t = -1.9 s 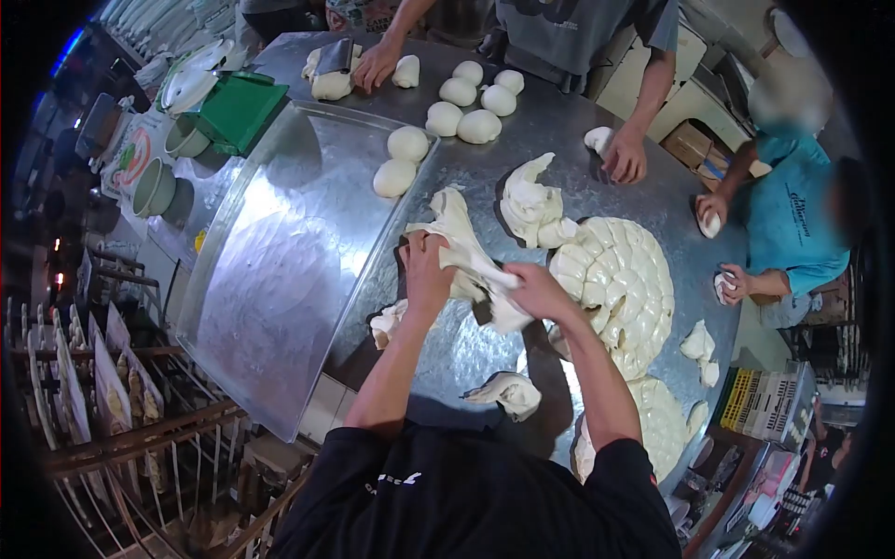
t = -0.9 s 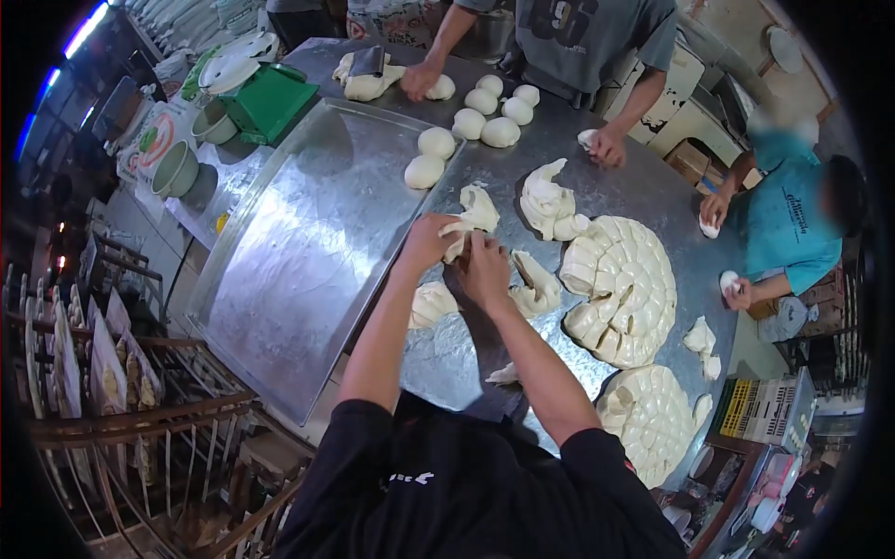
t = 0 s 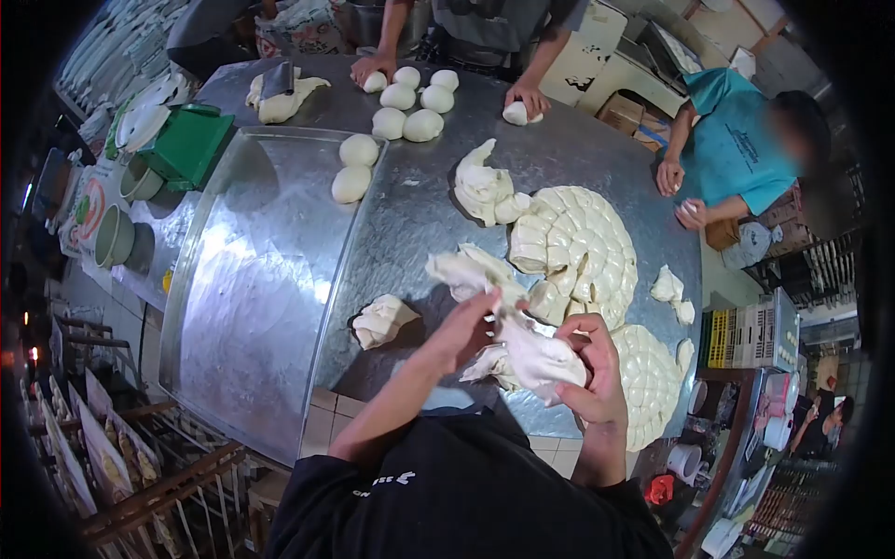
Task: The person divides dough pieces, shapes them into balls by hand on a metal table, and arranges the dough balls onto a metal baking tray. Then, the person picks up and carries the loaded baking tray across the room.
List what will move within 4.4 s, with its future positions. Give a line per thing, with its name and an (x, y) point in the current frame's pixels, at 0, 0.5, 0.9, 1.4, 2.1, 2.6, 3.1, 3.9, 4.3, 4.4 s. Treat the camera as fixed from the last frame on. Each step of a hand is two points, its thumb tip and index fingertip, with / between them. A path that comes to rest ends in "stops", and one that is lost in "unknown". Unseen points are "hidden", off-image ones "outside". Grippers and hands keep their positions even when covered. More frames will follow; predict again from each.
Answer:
dough piece shaped into a ball: (382, 320) (382, 320) (382, 320) (382, 320) (382, 320) (400, 342) (394, 358) (403, 341) (446, 369) (412, 350)
dough piece shaped into a ball: (489, 368) (489, 368) (489, 368) (489, 368) (489, 368) (475, 362) (530, 379) (514, 381) (473, 409) (523, 387)
dough piece shaped into a ball: hidden hidden (449, 165) (402, 211) stops
dough piece shaped into a ball: (529, 342) (533, 297) (530, 343) (628, 333) (492, 264) (423, 246) stops
left hand: (497, 292)/(514, 301) (548, 271)/(529, 248) (473, 174)/(456, 161) (427, 268)/(401, 264) (398, 270)/(388, 250) (416, 344)/(406, 327) (427, 387)/(404, 363) (424, 342)/(397, 326) (453, 369)/(432, 360) (439, 367)/(414, 353)
right hand: (559, 383)/(563, 326) (549, 333)/(571, 283) (541, 384)/(526, 338) (622, 372)/(635, 333) (499, 279)/(518, 249) (480, 367)/(487, 348) (509, 398)/(523, 390) (504, 379)/(518, 373) (471, 412)/(484, 404) (505, 399)/(516, 393)

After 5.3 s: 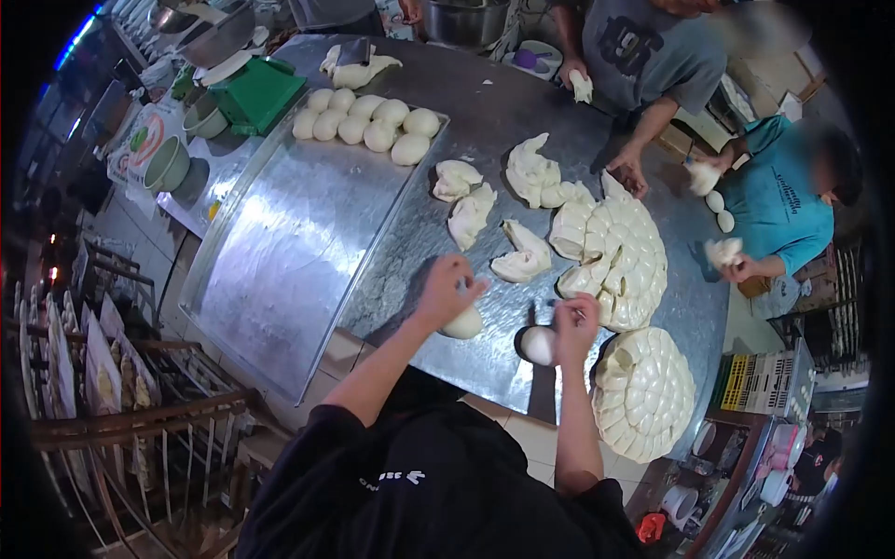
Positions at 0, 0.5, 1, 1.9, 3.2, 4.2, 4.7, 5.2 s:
dough piece shaped into a ball: (461, 323) (382, 249) (358, 208) (371, 219) stops
dough piece shaped into a ball: (540, 345) (414, 240) (393, 190) stops
dough piece shaped into a ball: (454, 179) (454, 179) (454, 179) (454, 257) (443, 287) (477, 329) (315, 291) (323, 295)
dough piece shaped into a ball: (471, 215) (471, 215) (471, 215) (571, 314) (559, 347) (500, 335) (336, 261) (346, 264)
left hand: (482, 298)/(468, 287) (371, 213)/(383, 219) (407, 183)/(402, 166) (461, 266)/(450, 253) (457, 261)/(439, 247) (483, 319)/(476, 313) (286, 276)/(291, 278) (466, 207)/(465, 198)
right hand: (554, 317)/(564, 310) (410, 206)/(405, 213) (487, 199)/(500, 185) (555, 313)/(570, 320) (555, 328)/(572, 320) (500, 320)/(499, 318) (332, 220)/(332, 217) (522, 284)/(525, 247)

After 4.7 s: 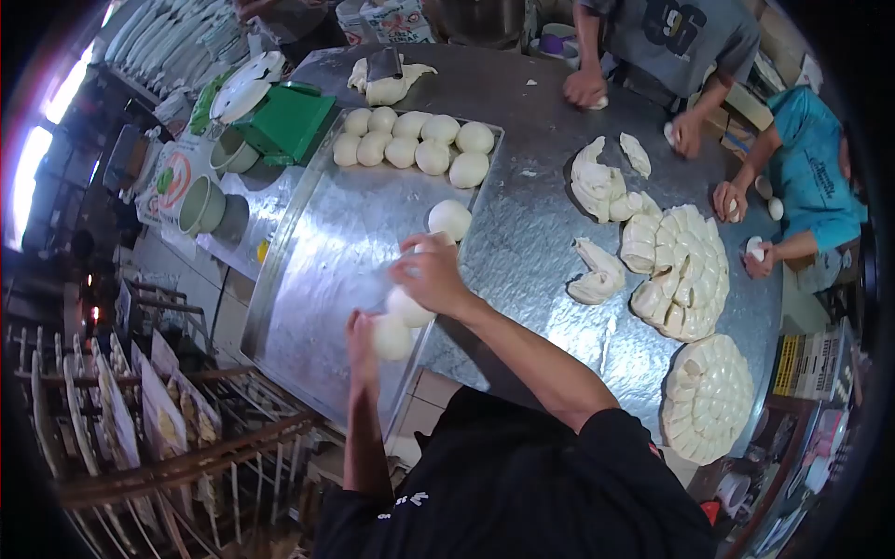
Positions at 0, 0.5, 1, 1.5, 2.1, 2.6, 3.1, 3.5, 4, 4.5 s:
dough piece shaped into a ball: (597, 274) (592, 273) (576, 351) stops
dough piece shaped into a ball: (597, 183) (597, 183) (605, 181) (597, 180) (596, 175) (586, 185) (593, 222) (596, 248) (581, 291) (589, 305)
dough piece shaped into a ball: hidden hidden hidden (610, 251) (558, 259) stops
left hand: (358, 325)/(361, 324) (543, 237)/(539, 226) (613, 196)/(595, 159) (594, 189)/(594, 164) (579, 163)/(572, 139) (584, 168)/(577, 156) (600, 207)/(596, 190) (599, 217)/(596, 215) (586, 274)/(557, 254) (629, 360)/(634, 291)
right hand: (403, 268)/(403, 265) (599, 307)/(601, 270) (619, 331)/(625, 301) (631, 261)/(631, 249) (602, 216)/(615, 180) (601, 203)/(615, 190) (615, 209)/(620, 181) (618, 258)/(621, 224) (655, 329)/(668, 316) (607, 360)/(610, 329)

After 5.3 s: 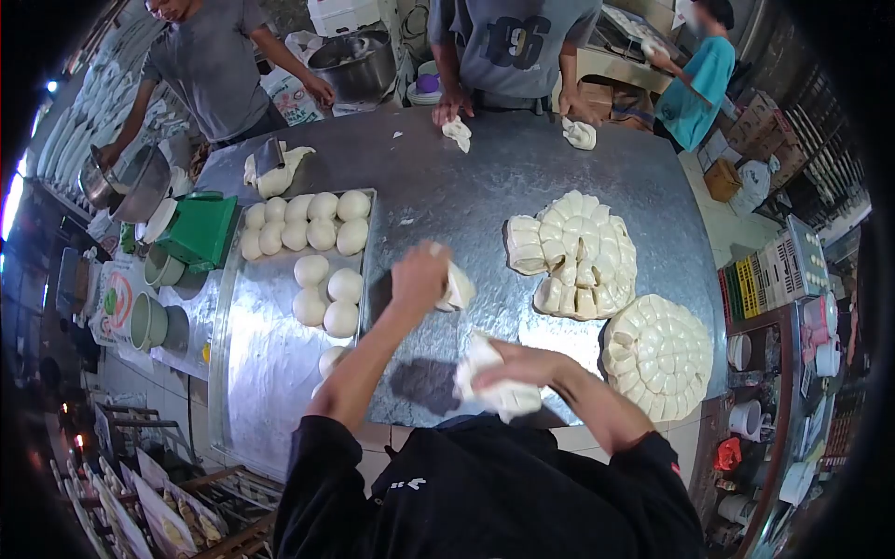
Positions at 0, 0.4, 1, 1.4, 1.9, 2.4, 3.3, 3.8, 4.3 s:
dough piece shaped into a ball: (493, 366) (493, 366) (501, 368) (550, 355) (557, 389) (543, 355) (543, 355) (551, 384) (511, 409)
dough piece shaped into a ball: (498, 377) (610, 214) (460, 224) stops
dough piece shaped into a ball: (447, 279) (423, 250) (408, 251) (427, 377) (426, 379) (425, 355) (406, 366) (440, 376) (465, 378)
left hand: (437, 268)/(437, 257) (431, 259)/(395, 220) (417, 262)/(402, 246) (442, 389)/(419, 353) (454, 393)/(426, 375) (433, 366)/(425, 346) (416, 389)/(404, 341) (465, 391)/(444, 382) (478, 375)/(466, 368)
right hand: (473, 383)/(461, 376) (535, 242)/(570, 208) (500, 367)/(502, 354) (542, 350)/(555, 348) (537, 399)/(550, 392) (432, 361)/(430, 349) (501, 236)/(508, 218) (533, 394)/(544, 388) (504, 411)/(517, 397)

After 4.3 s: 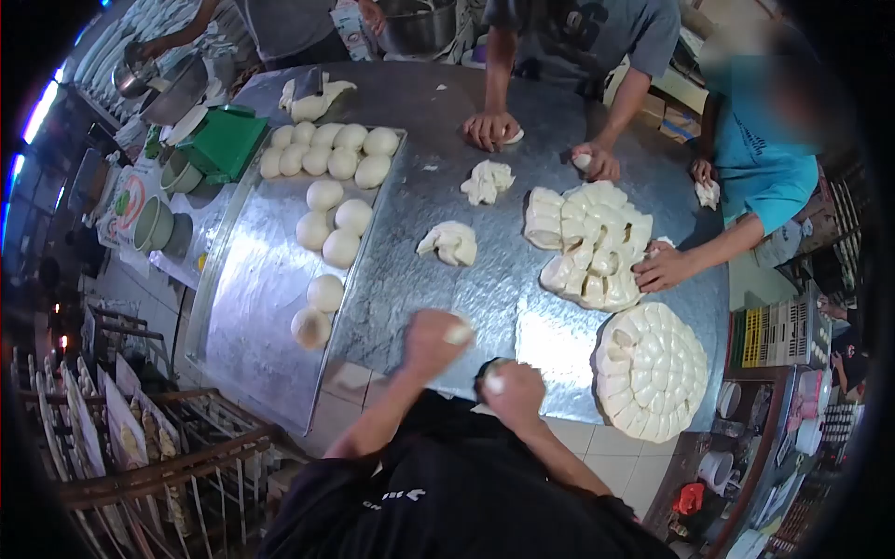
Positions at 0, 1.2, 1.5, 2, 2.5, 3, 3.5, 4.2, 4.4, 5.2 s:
dough piece shaped into a ball: (495, 380) (541, 348) (534, 359) (496, 338) (281, 285) (297, 282) stops
dough piece shaped into a ball: (488, 182) (488, 182) (488, 182) (488, 182) (488, 182) (488, 182) (512, 187) (452, 290) (447, 325) (421, 319)
dough piece shaped into a ball: (449, 243) (449, 243) (449, 243) (449, 243) (449, 243) (445, 245) (555, 347) (533, 342) (550, 372) (542, 369)
dough piece shaped into a ball: (456, 334) (423, 314) (442, 340) (464, 342) (267, 311) (281, 316) stops
left hand: (470, 334)/(459, 324) (433, 298)/(420, 294) (463, 349)/(446, 335) (462, 330)/(457, 321) (245, 295)/(257, 290) (303, 239)/(302, 228) (508, 194)/(515, 172) (467, 303)/(448, 294) (463, 344)/(445, 326) (449, 331)/(427, 314)
right hand: (488, 380)/(505, 369) (542, 332)/(556, 328) (513, 358)/(529, 356) (491, 325)/(490, 323) (258, 264)/(260, 269) (435, 254)/(440, 230) (541, 348)/(561, 342) (532, 342)/(541, 348) (538, 372)/(551, 375) (530, 374)/(545, 368)

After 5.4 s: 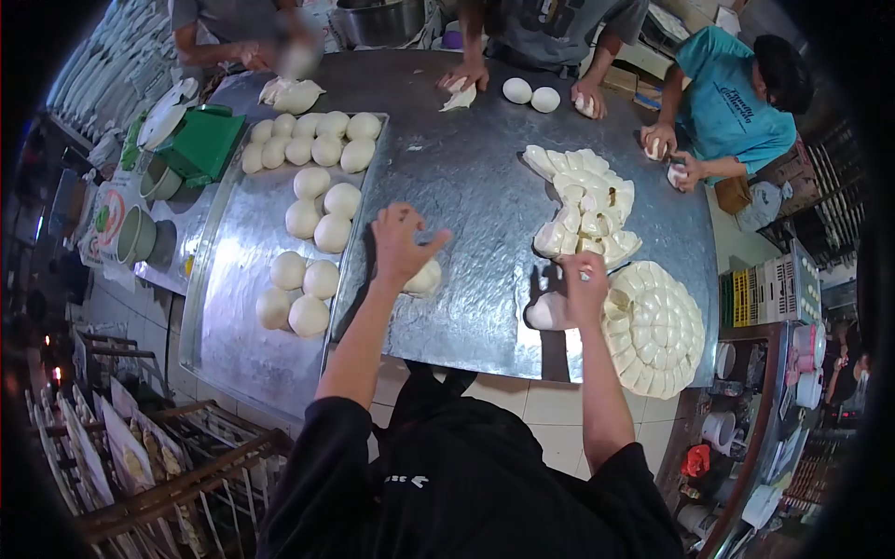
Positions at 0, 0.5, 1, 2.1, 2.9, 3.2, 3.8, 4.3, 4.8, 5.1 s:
dough piece shaped into a ball: (422, 277) (422, 277) (422, 277) (425, 282) (453, 297) (455, 300) (215, 294) (254, 294) stops
dough piece shaped into a ball: (548, 312) (568, 315) (562, 310) (559, 330) (531, 310) (508, 318) (230, 264) (268, 262) stops
left hand: (444, 249)/(421, 239) (579, 333)/(581, 297) (571, 316)/(565, 289) (457, 307)/(433, 285) (467, 289)/(450, 273) (470, 295)/(462, 287) (199, 287)/(213, 278) (251, 292)/(236, 281) (512, 239)/(516, 214) (574, 258)/(562, 227)
right hand: (562, 275)/(566, 270) (578, 323)/(579, 311) (585, 336)/(575, 336) (539, 340)/(551, 333) (523, 307)/(540, 285) (509, 295)/(509, 295) (206, 243)/(208, 249) (457, 244)/(460, 237) (547, 245)/(584, 251) (584, 270)/(613, 263)

